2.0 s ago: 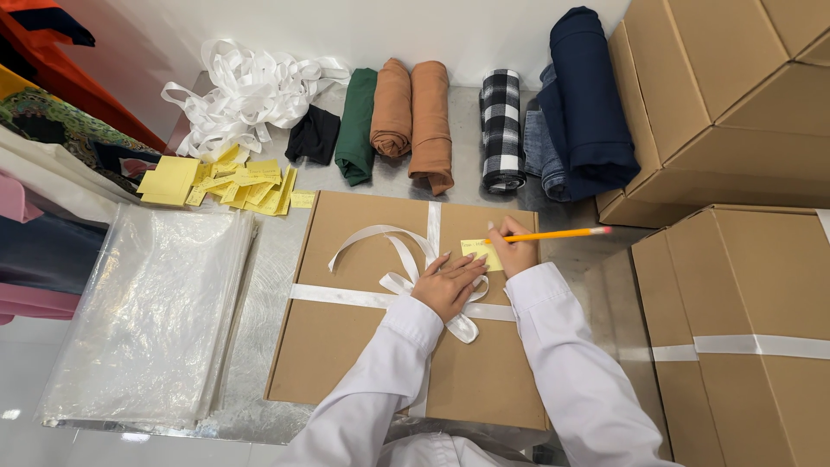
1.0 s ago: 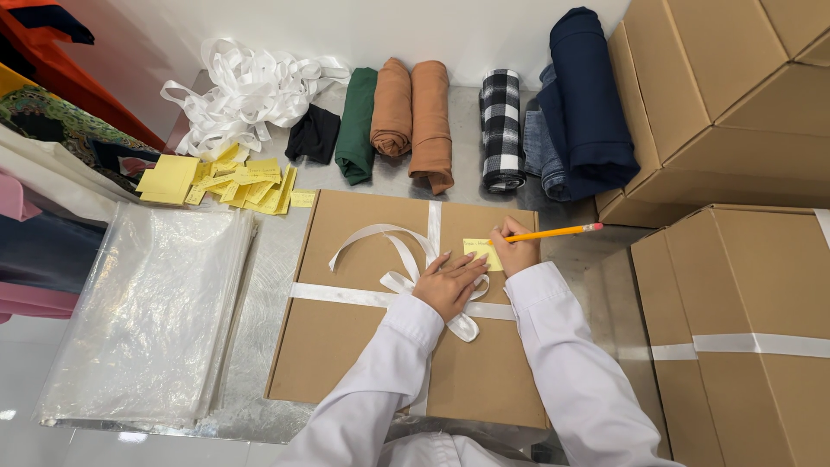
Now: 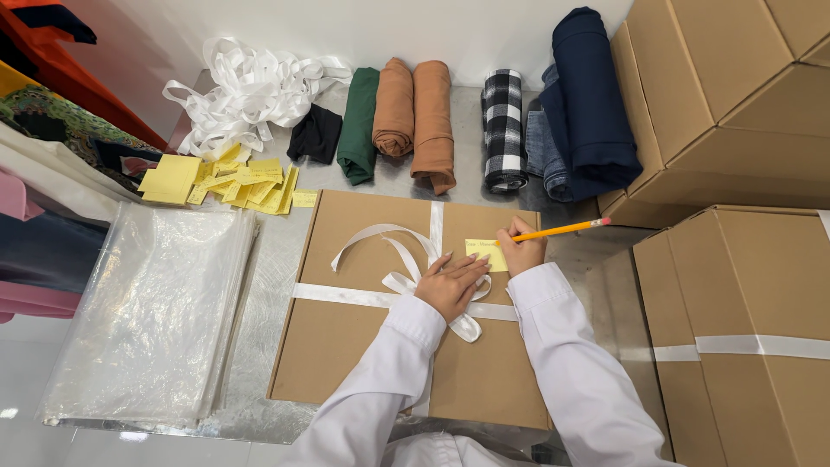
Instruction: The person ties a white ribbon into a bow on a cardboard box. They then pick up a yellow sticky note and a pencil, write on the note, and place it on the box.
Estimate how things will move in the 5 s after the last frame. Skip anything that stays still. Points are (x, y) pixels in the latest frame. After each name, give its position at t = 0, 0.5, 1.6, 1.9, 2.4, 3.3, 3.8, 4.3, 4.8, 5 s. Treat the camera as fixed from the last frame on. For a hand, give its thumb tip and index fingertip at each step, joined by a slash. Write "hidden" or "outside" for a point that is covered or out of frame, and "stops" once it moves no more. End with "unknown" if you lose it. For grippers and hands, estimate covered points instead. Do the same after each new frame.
yellow pencil: (555, 231) (571, 236) (561, 234) (562, 235) (563, 235) (567, 237) (562, 237) (530, 238) stops
right hand: (504, 229)/(510, 240) (513, 229)/(521, 241) (510, 229)/(517, 241) (513, 228)/(518, 240) (516, 230)/(521, 242) (520, 229)/(523, 240) (496, 226)/(507, 240) (480, 234)/(487, 247) stops

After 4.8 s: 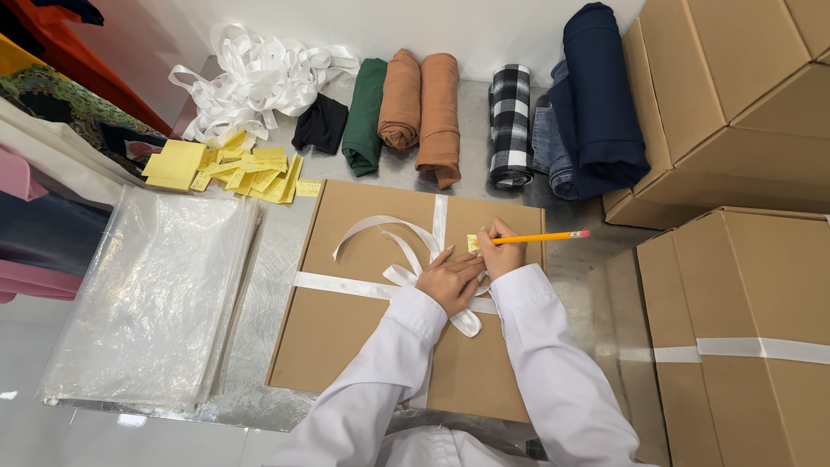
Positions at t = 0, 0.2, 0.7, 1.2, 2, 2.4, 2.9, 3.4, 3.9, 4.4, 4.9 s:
yellow pencil: (533, 237) (534, 235) (541, 240) (541, 236) (567, 238) (565, 244) (559, 245) (571, 249) (579, 239) (550, 243) (543, 243)
right hand: (484, 231)/(489, 242) (486, 232)/(492, 243) (493, 233)/(497, 243) (491, 232)/(496, 243) (502, 221)/(511, 232) (504, 221)/(514, 234) (497, 221)/(505, 237) (519, 213)/(522, 231) (511, 218)/(519, 228) (491, 233)/(498, 245) (488, 233)/(495, 246)

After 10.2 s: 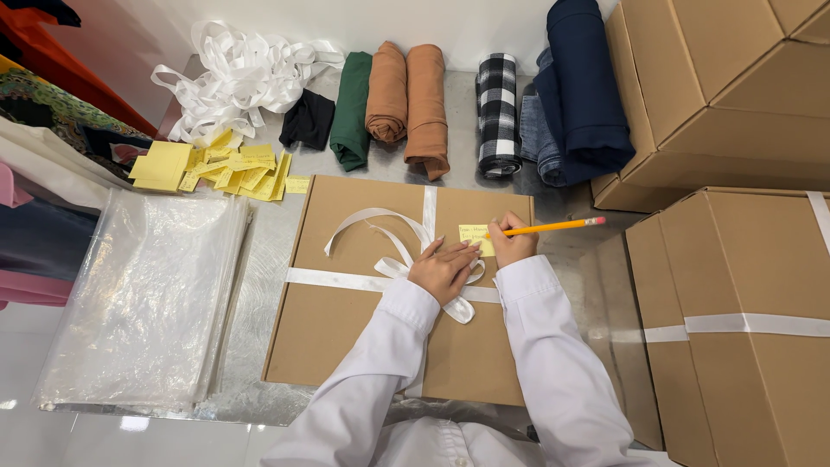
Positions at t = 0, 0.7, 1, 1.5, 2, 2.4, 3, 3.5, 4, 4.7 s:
yellow pencil: (545, 227) (545, 226) (571, 235) (552, 229) (552, 234) (554, 232) (556, 232) (576, 246) (577, 308) (552, 323)
left hand: (472, 265)/(479, 256) (471, 266)/(479, 257) (472, 266)/(480, 257) (471, 267)/(479, 257) (472, 267)/(480, 258) (472, 267)/(479, 257) (471, 267)/(478, 257) (470, 269)/(479, 259) (474, 278)/(477, 263) (466, 259)/(455, 266)
right hand: (495, 220)/(499, 233) (499, 224)/(505, 236) (518, 216)/(524, 230) (499, 219)/(507, 233) (503, 220)/(510, 234) (505, 221)/(512, 235) (508, 224)/(514, 238) (518, 214)/(523, 229) (583, 265)/(568, 259) (498, 244)/(498, 220)

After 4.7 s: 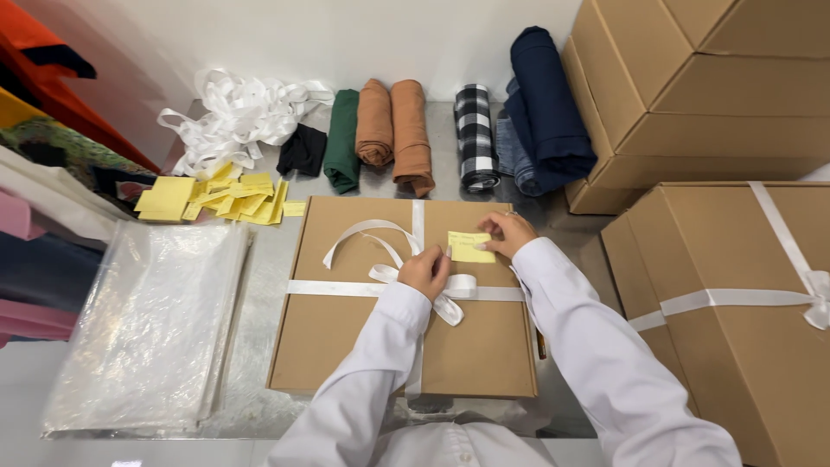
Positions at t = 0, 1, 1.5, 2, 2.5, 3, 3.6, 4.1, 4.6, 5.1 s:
yellow sticky note: (471, 248) (485, 284) (485, 284) (485, 285) (485, 285) (484, 285) (482, 285) (485, 284) (484, 283) (480, 275)
left hand: (449, 260)/(440, 267) (485, 297)/(468, 249) (482, 293)/(465, 253) (482, 293)/(473, 267) (482, 292)/(473, 268) (482, 292)/(473, 266) (480, 293)/(472, 267) (488, 291)/(491, 261) (500, 269)/(500, 261) (477, 287)/(472, 248)
right hand: (480, 248)/(478, 225) (491, 284)/(492, 266) (495, 291)/(494, 262) (498, 277)/(500, 266) (500, 280)/(507, 268) (488, 294)/(508, 254) (495, 287)/(521, 254) (495, 286)/(514, 256) (490, 284)/(513, 257) (492, 277)/(517, 259)

